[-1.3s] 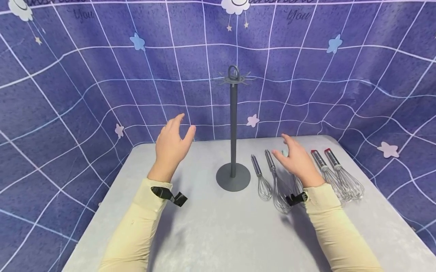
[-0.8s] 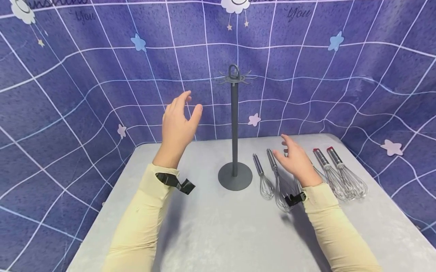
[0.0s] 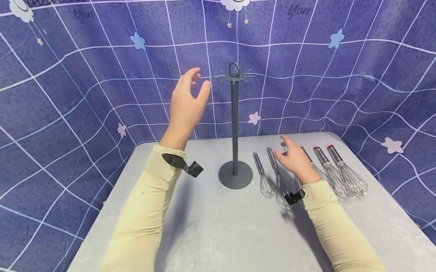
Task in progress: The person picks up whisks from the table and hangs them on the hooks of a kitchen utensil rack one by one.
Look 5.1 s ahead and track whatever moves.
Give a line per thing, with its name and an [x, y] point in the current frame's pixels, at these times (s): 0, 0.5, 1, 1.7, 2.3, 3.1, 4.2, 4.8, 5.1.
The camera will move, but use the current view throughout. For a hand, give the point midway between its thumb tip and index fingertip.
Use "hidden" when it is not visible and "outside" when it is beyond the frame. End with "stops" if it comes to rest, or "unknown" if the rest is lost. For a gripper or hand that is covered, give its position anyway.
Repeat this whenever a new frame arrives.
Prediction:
left hand: [199, 75] [211, 62] [221, 55] [233, 55] [236, 60] [237, 64] stops
right hand: [273, 142] [272, 142] [272, 142] [271, 144] [272, 144] [270, 145] [264, 153] [261, 158] [260, 159]

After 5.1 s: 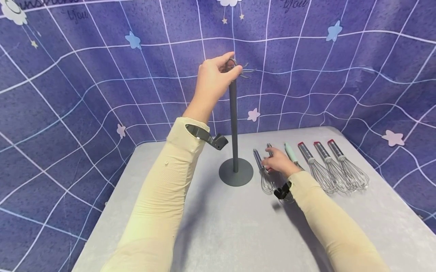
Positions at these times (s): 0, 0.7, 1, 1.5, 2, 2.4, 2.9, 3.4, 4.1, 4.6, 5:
small steel whisk: [262, 172] [262, 172] [262, 172] [262, 172] [263, 171] [263, 171] [263, 171] [263, 170] [264, 161] [266, 155] [268, 149]
right hand: [259, 155] [258, 159] [259, 161] [259, 162] [257, 163] [257, 163] [256, 162] [256, 160] [259, 152] [261, 145] [263, 140]

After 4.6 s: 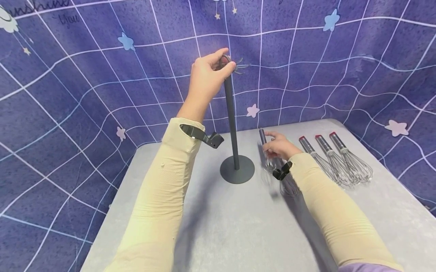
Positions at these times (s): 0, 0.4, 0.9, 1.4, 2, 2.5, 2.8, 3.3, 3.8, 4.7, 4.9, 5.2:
small steel whisk: [266, 151] [267, 145] [267, 139] [268, 134] [270, 129] [269, 128] [269, 128] [270, 128] [271, 126] stops
right hand: [260, 142] [262, 136] [261, 129] [263, 125] [266, 120] [265, 119] [265, 119] [266, 118] stops

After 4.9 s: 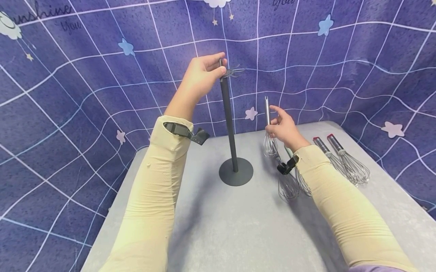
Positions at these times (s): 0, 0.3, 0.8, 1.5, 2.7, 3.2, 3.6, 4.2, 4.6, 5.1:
small steel whisk: [268, 126] [268, 126] [268, 125] [268, 119] [265, 111] [264, 108] [262, 105] [258, 103] [255, 103] [254, 104]
right hand: [264, 118] [264, 118] [264, 117] [263, 110] [263, 102] [261, 99] [257, 96] [254, 95] [252, 94] [249, 95]

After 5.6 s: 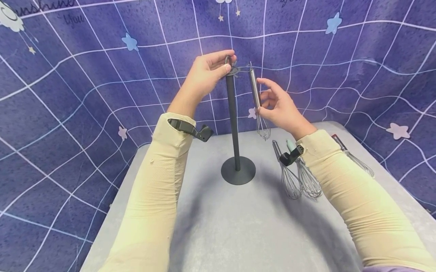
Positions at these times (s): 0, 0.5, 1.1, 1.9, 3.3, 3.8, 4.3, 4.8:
small steel whisk: [258, 104] [256, 106] [253, 106] [251, 106] [247, 105] stops
right hand: [253, 94] [252, 96] [250, 98] [246, 99] stops

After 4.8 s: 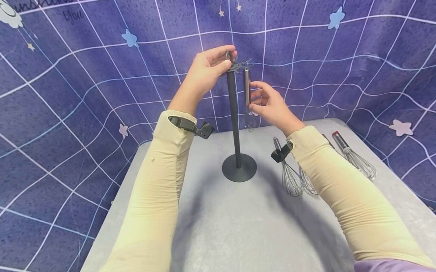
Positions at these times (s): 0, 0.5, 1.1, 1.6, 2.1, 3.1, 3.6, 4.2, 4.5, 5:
right hand: [245, 96] [251, 95] [262, 99] [270, 104] [275, 112] [279, 122] [280, 129] [280, 136] [279, 139] [280, 143]

